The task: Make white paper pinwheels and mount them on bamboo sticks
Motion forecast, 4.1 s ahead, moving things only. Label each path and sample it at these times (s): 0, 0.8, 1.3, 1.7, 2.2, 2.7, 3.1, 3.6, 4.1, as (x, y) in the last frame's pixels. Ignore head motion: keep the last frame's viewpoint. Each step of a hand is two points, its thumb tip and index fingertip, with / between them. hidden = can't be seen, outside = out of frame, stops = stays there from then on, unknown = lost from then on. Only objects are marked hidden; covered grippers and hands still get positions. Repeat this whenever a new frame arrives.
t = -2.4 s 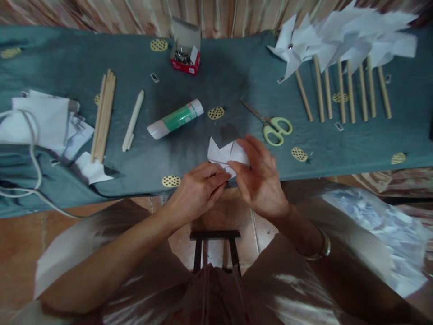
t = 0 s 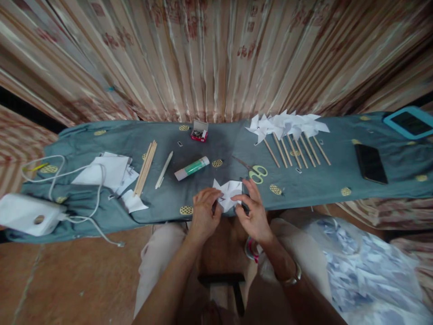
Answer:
left hand: (215, 205)/(223, 197) (217, 198)/(223, 196) (218, 197)/(224, 195) (218, 198)/(225, 196) (219, 198)/(226, 196) (219, 196)/(223, 194) (221, 194)/(224, 196) stops

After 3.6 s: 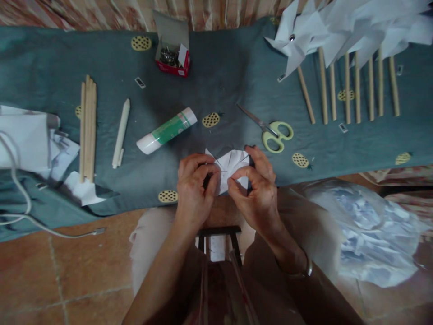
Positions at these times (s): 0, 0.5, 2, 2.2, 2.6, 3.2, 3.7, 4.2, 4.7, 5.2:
white paper pinwheel: (228, 169) (228, 168) (226, 179) (226, 179) (226, 179) (226, 179) (226, 179) (226, 179) (225, 177) (226, 173)
green and white glue stick: (169, 130) (169, 130) (172, 131) (185, 135) (232, 177) (257, 164) (236, 169) (313, 158) (261, 171) (247, 165)
white glue stick cap: (146, 144) (146, 144) (155, 144) (161, 152) (196, 183) (172, 164) (183, 181) (183, 159) (180, 159) (177, 158)
left hand: (216, 172)/(221, 174) (218, 171)/(220, 173) (167, 146)/(160, 130) (178, 151)/(173, 139) (219, 189)/(219, 169) (207, 173)/(198, 151) (227, 179)/(219, 154) (201, 161)/(200, 143) (208, 178)/(222, 171) (212, 178)/(231, 174)
right hand: (234, 179)/(232, 181) (234, 179)/(233, 182) (251, 165)/(247, 159) (256, 166)/(254, 153) (268, 181)/(265, 162) (293, 172)/(285, 161) (267, 184)/(262, 161) (313, 160)/(297, 169) (239, 182)/(241, 172) (227, 180)/(237, 165)

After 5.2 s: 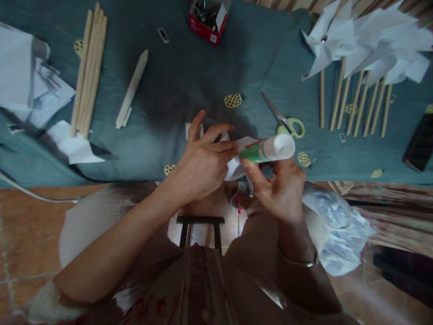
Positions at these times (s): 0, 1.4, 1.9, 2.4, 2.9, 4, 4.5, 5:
white paper pinwheel: (236, 158) (235, 159) (236, 159) (235, 158) (236, 157) (242, 168) stops
green and white glue stick: (264, 151) (263, 152) (267, 151) (264, 149) (262, 153) (297, 144) (272, 143) (263, 144)
white glue stick cap: (193, 132) (193, 132) (193, 132) (193, 132) (193, 132) (190, 133) (207, 142) (209, 143)
left hand: (225, 158)/(242, 158) (231, 163)/(238, 158) (231, 164)/(239, 158) (232, 163)/(239, 157) (231, 163)/(238, 157) (193, 142)/(194, 118) (213, 153)/(212, 131) (217, 155)/(215, 133)
right hand: (243, 161)/(253, 150) (243, 164)/(248, 158) (245, 163)/(253, 154) (243, 159)/(250, 154) (242, 165)/(249, 157) (325, 138)/(300, 140) (296, 139)/(278, 148) (293, 140)/(274, 147)

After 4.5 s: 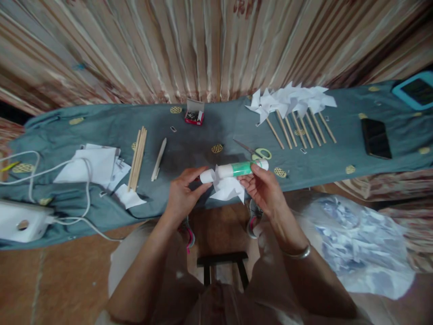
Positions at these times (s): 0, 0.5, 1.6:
green and white glue stick: (242, 169) (237, 171) (230, 176)
right hand: (250, 164)/(248, 171) (245, 166)/(244, 171) (234, 173)/(237, 176)

